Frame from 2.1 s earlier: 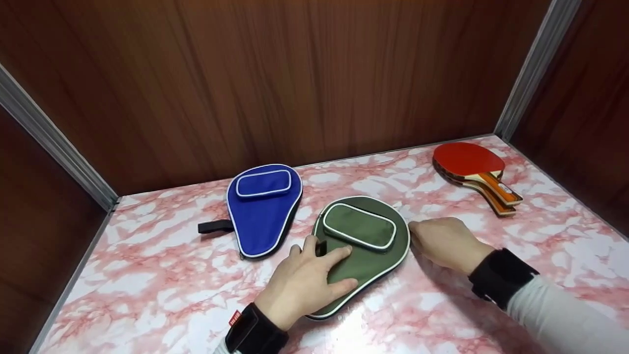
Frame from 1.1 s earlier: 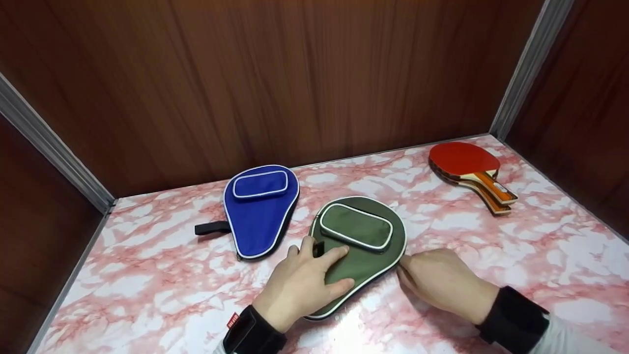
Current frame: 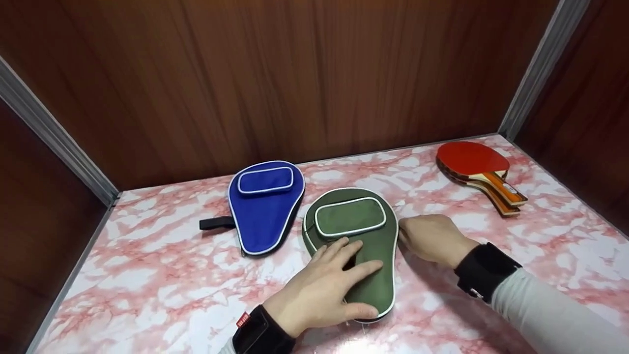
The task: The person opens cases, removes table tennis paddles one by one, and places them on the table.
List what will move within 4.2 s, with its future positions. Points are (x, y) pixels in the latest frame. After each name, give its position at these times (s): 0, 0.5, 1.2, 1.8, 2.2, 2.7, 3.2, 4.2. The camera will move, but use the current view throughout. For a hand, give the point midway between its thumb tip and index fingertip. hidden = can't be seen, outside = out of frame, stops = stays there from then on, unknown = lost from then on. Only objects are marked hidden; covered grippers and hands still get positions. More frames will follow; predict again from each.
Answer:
right hand: (407, 233) (406, 245) (404, 260) (405, 271) (403, 283) (409, 272) (416, 261) (434, 277)

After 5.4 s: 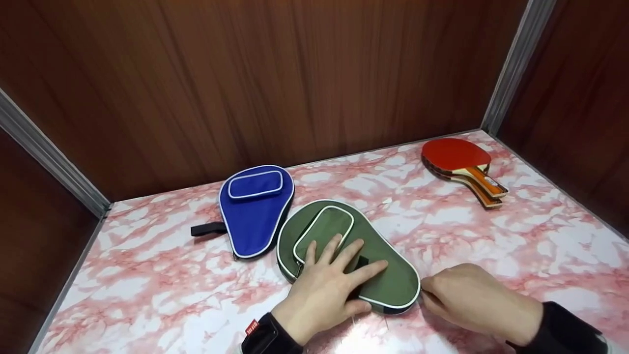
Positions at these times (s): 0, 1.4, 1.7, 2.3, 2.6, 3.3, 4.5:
green paddle case: (343, 256) (342, 257) (343, 256) (342, 257) (342, 256) (342, 257) (350, 245)
right hand: (434, 297) (418, 322) (417, 323) (410, 329) (408, 328) (416, 313) (398, 278)

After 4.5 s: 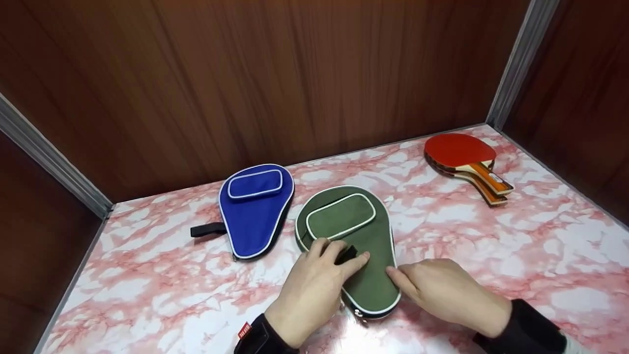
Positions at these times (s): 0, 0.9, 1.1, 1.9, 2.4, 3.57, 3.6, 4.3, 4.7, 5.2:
green paddle case: (350, 246) (347, 240) (347, 240) (347, 238) (345, 235) (328, 243) (327, 244) (319, 246) stops
left hand: (358, 262) (376, 249) (375, 248) (368, 246) (350, 245) (291, 260) (291, 260) (286, 262) stops
right hand: (399, 279) (410, 258) (413, 239) (412, 235) (410, 235) (397, 236) (395, 236) (368, 263) (364, 268) (373, 264)

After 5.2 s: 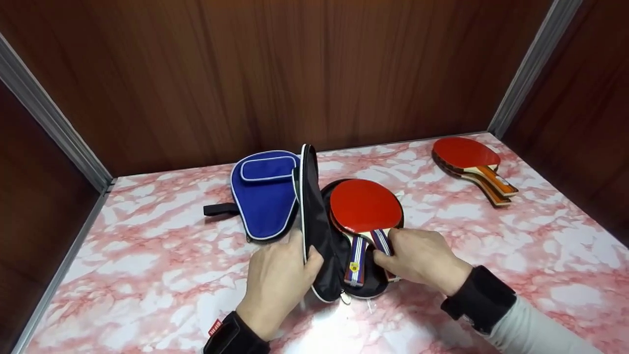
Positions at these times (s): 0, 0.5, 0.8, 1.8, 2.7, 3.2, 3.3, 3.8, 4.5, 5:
red paddle with purple striped handle: (371, 217) (370, 213) (372, 209) (413, 172) (406, 173) stops
right hand: (390, 251) (398, 241) (406, 233) (439, 194) (429, 194) (425, 196) (425, 198) (422, 202) (409, 221) (383, 245)

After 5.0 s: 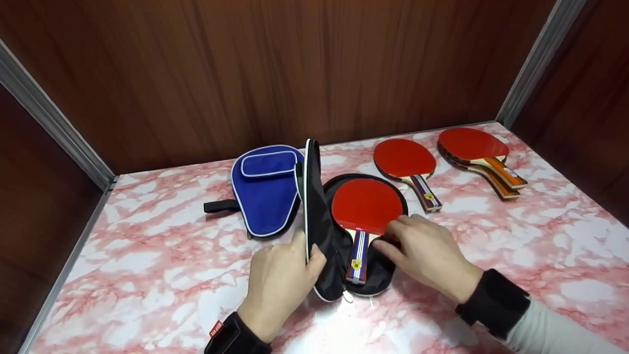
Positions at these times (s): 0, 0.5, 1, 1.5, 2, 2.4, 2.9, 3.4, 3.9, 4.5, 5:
red paddle with purple striped handle: (365, 219) (365, 219) (366, 219) (362, 218) (361, 216) (369, 214) (380, 212) (391, 176) (401, 158) (411, 157) (410, 160)
right hand: (386, 241) (375, 247) (373, 253) (380, 254) (381, 249) (402, 243) (422, 235) (429, 204) (430, 181) (436, 177) (435, 182)

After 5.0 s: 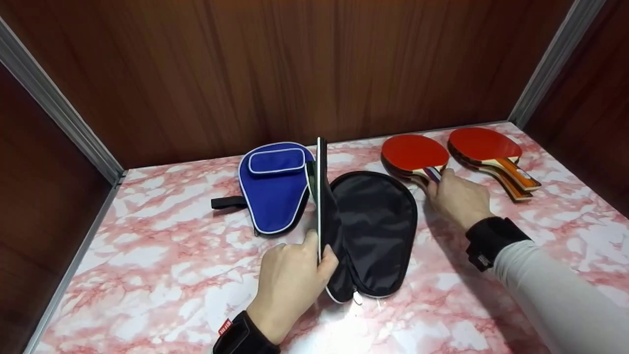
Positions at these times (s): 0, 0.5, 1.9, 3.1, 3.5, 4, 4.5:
green paddle case: (358, 226) (358, 226) (358, 226) (360, 226) (371, 227) (380, 224) (380, 231)
left hand: (324, 249) (324, 249) (325, 249) (328, 248) (355, 244) (387, 242) (402, 258)
right hand: (445, 182) (445, 184) (445, 185) (446, 182) (461, 191) (456, 198) (457, 198)

